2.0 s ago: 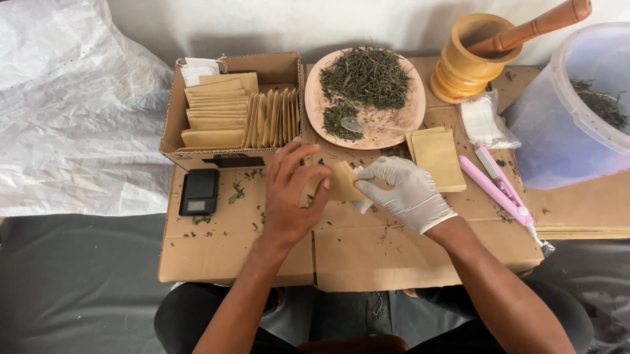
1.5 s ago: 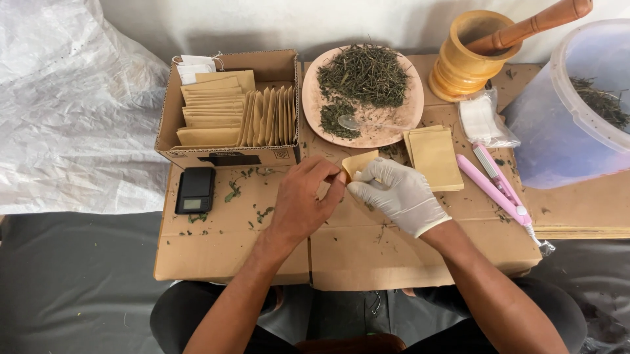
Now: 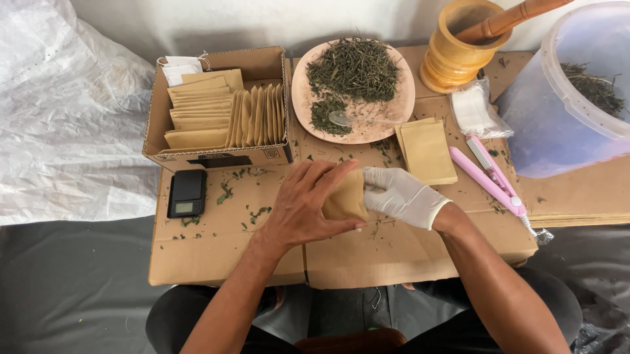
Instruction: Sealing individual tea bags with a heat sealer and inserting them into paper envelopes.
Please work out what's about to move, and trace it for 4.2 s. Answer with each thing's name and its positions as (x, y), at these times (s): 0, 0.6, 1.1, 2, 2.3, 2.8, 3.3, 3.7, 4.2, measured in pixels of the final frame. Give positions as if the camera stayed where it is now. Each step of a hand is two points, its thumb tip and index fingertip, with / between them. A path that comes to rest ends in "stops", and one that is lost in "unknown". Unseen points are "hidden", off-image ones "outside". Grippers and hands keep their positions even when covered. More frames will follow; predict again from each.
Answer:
brown paper envelope: (345, 197) (347, 202) (350, 211) (346, 206) (341, 203) (335, 197) (337, 199) (339, 200) (332, 192)
white filled tea bag: hidden hidden hidden hidden hidden (386, 165) (372, 179) (363, 176) (346, 174)
left hand: (365, 224)/(356, 159) (365, 230)/(360, 163) (368, 244)/(366, 177) (356, 227)/(356, 173) (354, 225)/(348, 172) (359, 217)/(333, 171) (362, 222)/(333, 170) (365, 225)/(337, 167) (359, 211)/(326, 162)
right hand: (356, 200)/(351, 187) (353, 202)/(346, 203) (359, 214)/(353, 207) (354, 213)/(347, 202) (352, 214)/(350, 196) (406, 161)/(399, 154) (393, 174)/(383, 170) (377, 173)/(368, 166) (351, 184)/(346, 147)

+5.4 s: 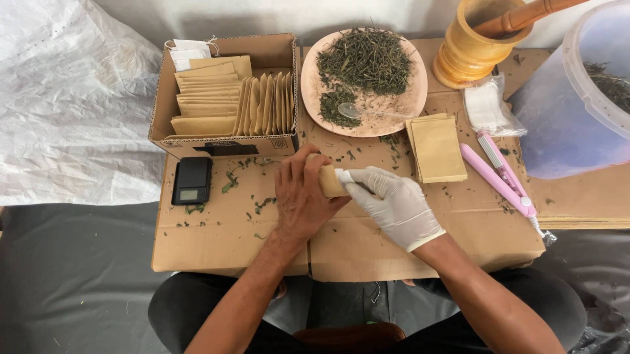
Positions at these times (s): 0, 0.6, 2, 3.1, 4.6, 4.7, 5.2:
brown paper envelope: (329, 182) (327, 184) (351, 175) (342, 165) (336, 196) (336, 194) (342, 203)
left hand: (354, 187)/(327, 160) (347, 183)/(328, 164) (304, 166)/(339, 157) (332, 176)/(338, 171) (331, 176)/(331, 179) (331, 176)/(331, 177) (337, 176)/(336, 193)
right hand: (342, 188)/(339, 176) (342, 197)/(340, 183) (387, 203)/(370, 181) (382, 188)/(378, 163) (345, 207)/(345, 197) (344, 205)/(345, 196) (345, 195)/(343, 191)

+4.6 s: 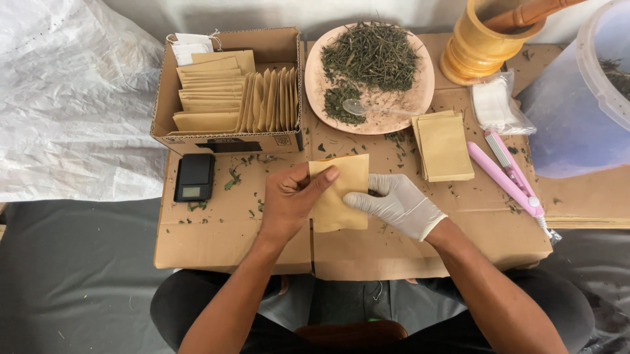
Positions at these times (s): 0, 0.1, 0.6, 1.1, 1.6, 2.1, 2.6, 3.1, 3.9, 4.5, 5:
brown paper envelope: (340, 193) (340, 191) (346, 201) (351, 207) (349, 207) (342, 205) (348, 191) (340, 187) (353, 193) (349, 193) (347, 196)
pink heat sealer: (506, 176) (506, 176) (506, 176) (506, 176) (506, 176) (506, 176) (506, 176) (510, 168) (466, 193) (381, 181) (377, 180)
left hand: (335, 173)/(334, 176) (335, 173)/(334, 174) (342, 173)/(340, 190) (337, 174)/(339, 167) (335, 177)/(338, 173) (329, 171)/(333, 162) (346, 185)/(340, 159) (335, 186)/(335, 165) (347, 197)/(351, 181) (350, 189)/(349, 179) (347, 190)/(344, 172)
right hand: (348, 204)/(348, 194) (348, 203)/(348, 193) (349, 192)/(347, 187) (358, 183)/(361, 191) (361, 179)/(357, 181) (365, 179)/(359, 165) (373, 172)/(377, 136) (501, 187)/(521, 167) (459, 222)/(462, 176) (373, 203)/(375, 167) (374, 200)/(374, 169)

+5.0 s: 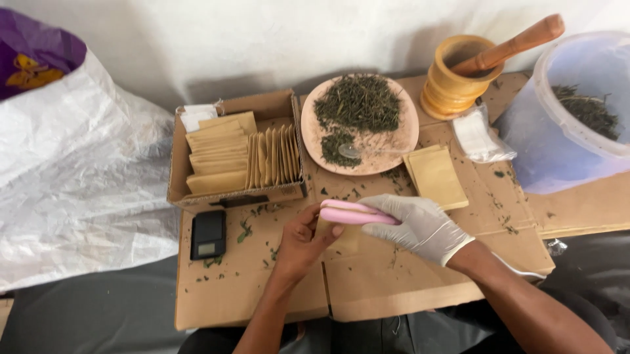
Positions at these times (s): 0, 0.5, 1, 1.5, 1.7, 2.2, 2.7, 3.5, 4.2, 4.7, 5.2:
brown paper envelope: (342, 231) (336, 238) (346, 207) (342, 206) (343, 206) (342, 209) (343, 207) (340, 207) stops
pink heat sealer: (366, 214) (358, 218) (367, 197) (363, 196) (371, 192) (373, 187) (374, 186) (369, 187) stops
left hand: (340, 226)/(336, 208) (332, 231)/(328, 208) (344, 207)/(342, 185) (343, 205)/(337, 177) (342, 213)/(337, 189) (345, 226)/(345, 213) (341, 227)/(343, 216) stops
right hand: (366, 233)/(363, 204) (363, 232)/(355, 208) (367, 218)/(363, 191) (365, 213)/(362, 188) (368, 210)/(369, 183) (371, 206)/(371, 179) (374, 205)/(372, 178) (368, 205)/(370, 177) stops

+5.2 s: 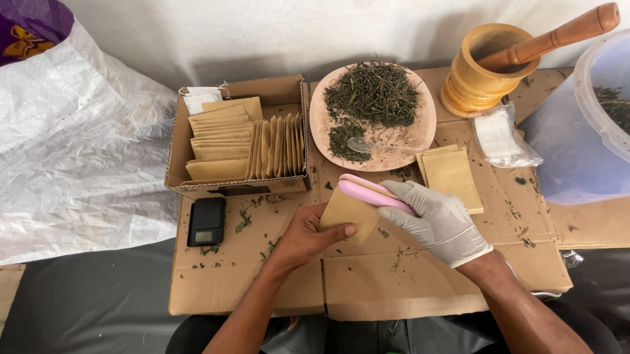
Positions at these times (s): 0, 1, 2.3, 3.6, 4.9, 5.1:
brown paper envelope: (349, 214) (349, 215) (350, 216) (350, 215) (367, 218) (367, 213)
pink heat sealer: (383, 198) (381, 198) (382, 199) (382, 199) (407, 211) (423, 210)
left hand: (350, 231)/(353, 218) (350, 231)/(353, 218) (350, 233)/(352, 221) (351, 232)/(353, 221) (346, 202)/(349, 233) (344, 201)/(346, 230)
right hand: (381, 214)/(384, 185) (379, 216)/(382, 187) (379, 218)/(382, 190) (379, 217)/(381, 189) (394, 221)/(393, 189) (403, 219)/(405, 183)

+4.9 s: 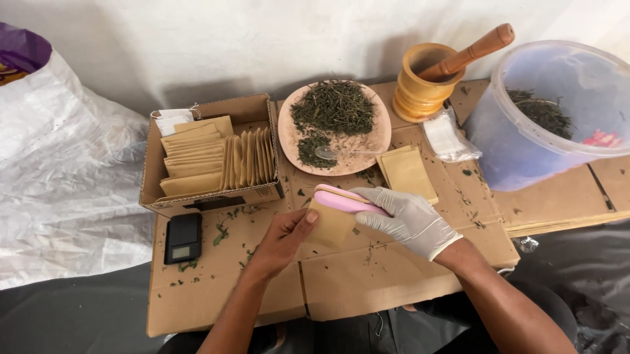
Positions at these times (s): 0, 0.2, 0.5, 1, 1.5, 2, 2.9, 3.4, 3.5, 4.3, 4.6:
brown paper envelope: (331, 221) (331, 217) (320, 206) (310, 200) (309, 198) (291, 191) (310, 192) (326, 192) (329, 211) (328, 240) (327, 242)
pink heat sealer: (358, 204) (370, 201) (436, 171) (483, 172) (457, 183) (451, 204) stops
left hand: (311, 208)/(316, 238) (308, 207)/(313, 235) (298, 201)/(309, 225) (291, 201)/(308, 210) (294, 200)/(298, 217) (277, 198)/(286, 189) (293, 200)/(300, 189) (287, 201)/(254, 160) (299, 212)/(294, 179) (316, 234)/(320, 227) (316, 234)/(318, 227)
right hand: (355, 221)/(353, 193) (362, 218)/(361, 186) (420, 188)/(428, 160) (464, 184)/(480, 165) (454, 193)/(469, 186) (459, 182)/(465, 166) (337, 197)/(336, 197) (350, 191)/(353, 186) (347, 206)/(349, 199) (336, 228)/(336, 229) (339, 236)/(330, 228)

